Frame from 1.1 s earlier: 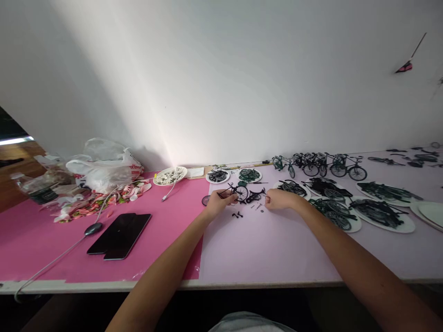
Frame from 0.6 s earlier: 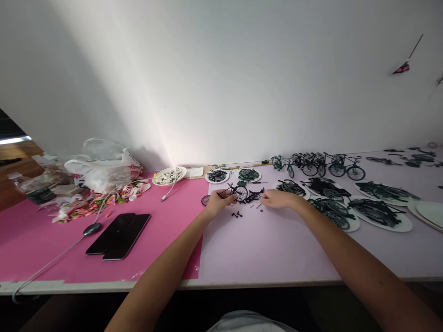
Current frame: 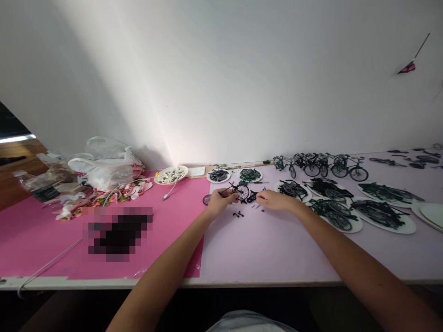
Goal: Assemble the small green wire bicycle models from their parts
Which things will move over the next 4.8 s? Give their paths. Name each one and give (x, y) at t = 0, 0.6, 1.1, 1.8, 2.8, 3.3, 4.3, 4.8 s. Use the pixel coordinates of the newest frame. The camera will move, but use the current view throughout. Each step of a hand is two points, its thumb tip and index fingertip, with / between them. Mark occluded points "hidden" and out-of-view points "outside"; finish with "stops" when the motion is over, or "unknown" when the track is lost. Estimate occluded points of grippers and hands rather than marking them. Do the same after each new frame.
right hand: (256, 202)/(265, 202) (256, 184)/(254, 186) (262, 175)/(259, 181) (264, 204)/(266, 205) (264, 193)/(264, 197) (260, 191)/(256, 194) (244, 195)/(245, 195) (243, 197)/(242, 198)

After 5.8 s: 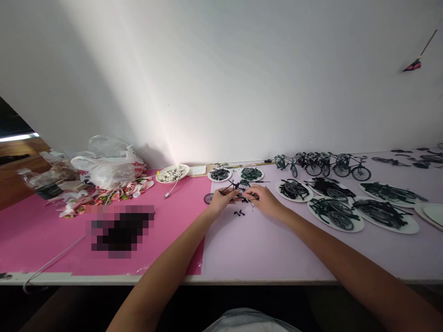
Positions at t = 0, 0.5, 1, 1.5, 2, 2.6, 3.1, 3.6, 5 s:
right hand: (245, 194)/(245, 199) (244, 195)/(245, 200) (245, 196)/(246, 200) (245, 195)/(246, 199) (245, 194)/(246, 199) (244, 194)/(245, 192) (244, 192)/(249, 187) (249, 186)/(251, 192) (253, 205)/(255, 206)

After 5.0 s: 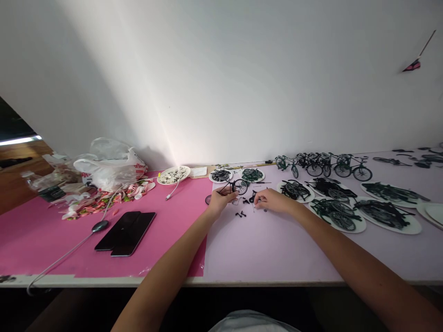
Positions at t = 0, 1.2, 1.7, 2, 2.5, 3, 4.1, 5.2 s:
right hand: (255, 206)/(256, 207) (250, 197)/(245, 201) (250, 195)/(249, 197) stops

